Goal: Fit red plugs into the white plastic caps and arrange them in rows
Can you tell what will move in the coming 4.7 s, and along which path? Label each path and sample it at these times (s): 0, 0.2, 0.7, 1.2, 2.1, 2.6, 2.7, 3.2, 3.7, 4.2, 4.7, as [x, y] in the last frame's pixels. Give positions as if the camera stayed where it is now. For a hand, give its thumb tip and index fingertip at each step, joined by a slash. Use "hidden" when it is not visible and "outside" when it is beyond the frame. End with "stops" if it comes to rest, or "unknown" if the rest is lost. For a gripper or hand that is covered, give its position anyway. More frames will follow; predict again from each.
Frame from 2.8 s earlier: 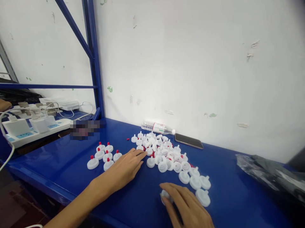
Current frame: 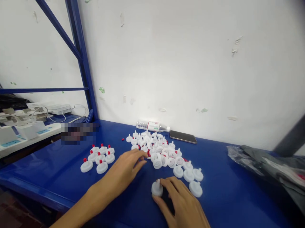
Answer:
white plastic cap: [157, 189] [157, 190] [159, 190] [158, 196] [128, 160] [111, 145] [108, 143] stops
white plastic cap: [129, 139] [129, 139] [129, 139] [129, 139] [129, 139] [129, 139] [129, 139] [129, 139] [128, 139] [166, 196] [167, 199]
small red plug: [123, 139] [123, 139] [123, 139] [123, 139] [123, 139] [123, 139] [123, 139] [131, 148] [142, 160] [163, 183] [166, 185]
left hand: [145, 161]/[148, 160] [144, 157]/[147, 156] [150, 165]/[151, 167] [156, 182]/[166, 188] [127, 155]/[130, 157] unknown
right hand: [158, 193]/[158, 184] [159, 194]/[158, 184] [160, 195]/[156, 184] [160, 201]/[154, 189] [158, 194]/[157, 174] [159, 195]/[156, 176] [159, 195]/[156, 177] [159, 195]/[155, 178] [159, 196]/[155, 179] [158, 198]/[157, 179] [160, 192]/[166, 163]

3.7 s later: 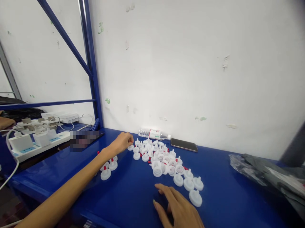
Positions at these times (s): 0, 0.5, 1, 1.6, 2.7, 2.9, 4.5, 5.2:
white plastic cap: [131, 147] [164, 201] [165, 204] [118, 194] [94, 156] [94, 155] hidden hidden
small red plug: [144, 168] [161, 188] [164, 190] [119, 185] hidden hidden hidden hidden
left hand: [136, 142]/[134, 141] [165, 191]/[166, 191] [169, 195]/[170, 192] [119, 188]/[123, 188] [102, 152]/[102, 146] [106, 154]/[106, 146] [127, 135]/[124, 133] [135, 138]/[133, 136]
right hand: [157, 201]/[155, 185] [156, 202]/[157, 185] [159, 198]/[165, 170] [156, 208]/[155, 175] [157, 205]/[153, 180] [157, 205]/[152, 180] unknown

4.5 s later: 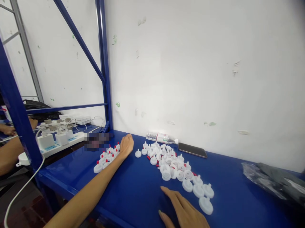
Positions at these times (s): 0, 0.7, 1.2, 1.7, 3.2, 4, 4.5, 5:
white plastic cap: hidden hidden hidden [181, 147] [171, 161] [135, 153] hidden hidden
left hand: [136, 138]/[133, 135] [144, 141]/[142, 138] [178, 121]/[175, 134] [165, 141]/[161, 148] [168, 158]/[168, 159] [139, 151]/[135, 150] [148, 158]/[150, 160] [161, 153]/[162, 156]

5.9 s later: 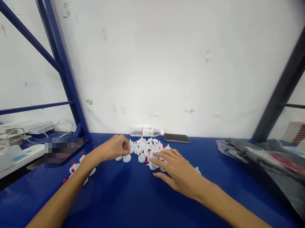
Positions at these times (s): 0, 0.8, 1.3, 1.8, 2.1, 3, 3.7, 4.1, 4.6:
white plastic cap: hidden [152, 172] [153, 172] [157, 159] [158, 157] hidden hidden hidden hidden
white plastic cap: hidden hidden hidden hidden hidden [159, 167] [159, 157] [159, 153] [159, 151]
left hand: [127, 153]/[128, 155] [145, 160]/[149, 161] [144, 161]/[146, 162] [154, 150]/[153, 153] [154, 151]/[155, 152] [142, 159]/[145, 161] [151, 151]/[154, 152] [159, 155]/[156, 157] [159, 155]/[157, 156]
right hand: [156, 174]/[150, 162] [156, 177]/[153, 167] [155, 177]/[152, 170] [159, 162]/[160, 157] [158, 161]/[160, 156] [160, 170]/[156, 165] [160, 161]/[156, 153] [159, 157]/[157, 146] [161, 154]/[162, 154]

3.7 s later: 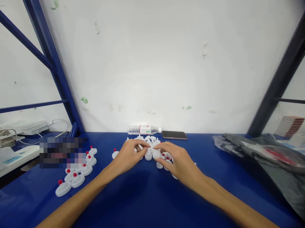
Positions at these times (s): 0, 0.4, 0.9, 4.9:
white plastic cap: [156, 154] [156, 151] [156, 148] [120, 156]
left hand: [148, 148]/[151, 150] [156, 152]/[153, 155] [156, 153]/[154, 153] [121, 152]/[121, 152]
right hand: [157, 158]/[153, 151] [156, 155]/[154, 144] [157, 151]/[159, 151] [178, 155]/[178, 149]

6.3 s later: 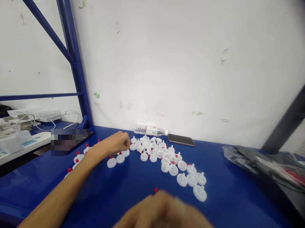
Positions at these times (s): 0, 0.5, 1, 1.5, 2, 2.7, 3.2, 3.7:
small red plug: [156, 190] [156, 190] [156, 190] [156, 190] [156, 190] [164, 161] [165, 162] hidden
white plastic cap: hidden hidden hidden hidden [179, 168] [173, 174] [174, 171] [173, 170]
left hand: [124, 149]/[128, 152] [120, 151]/[124, 148] [145, 149]/[145, 149] [159, 156]/[159, 159] [165, 193]/[161, 178] [166, 160]/[168, 161] [167, 159]/[166, 160] [167, 163]/[167, 162]

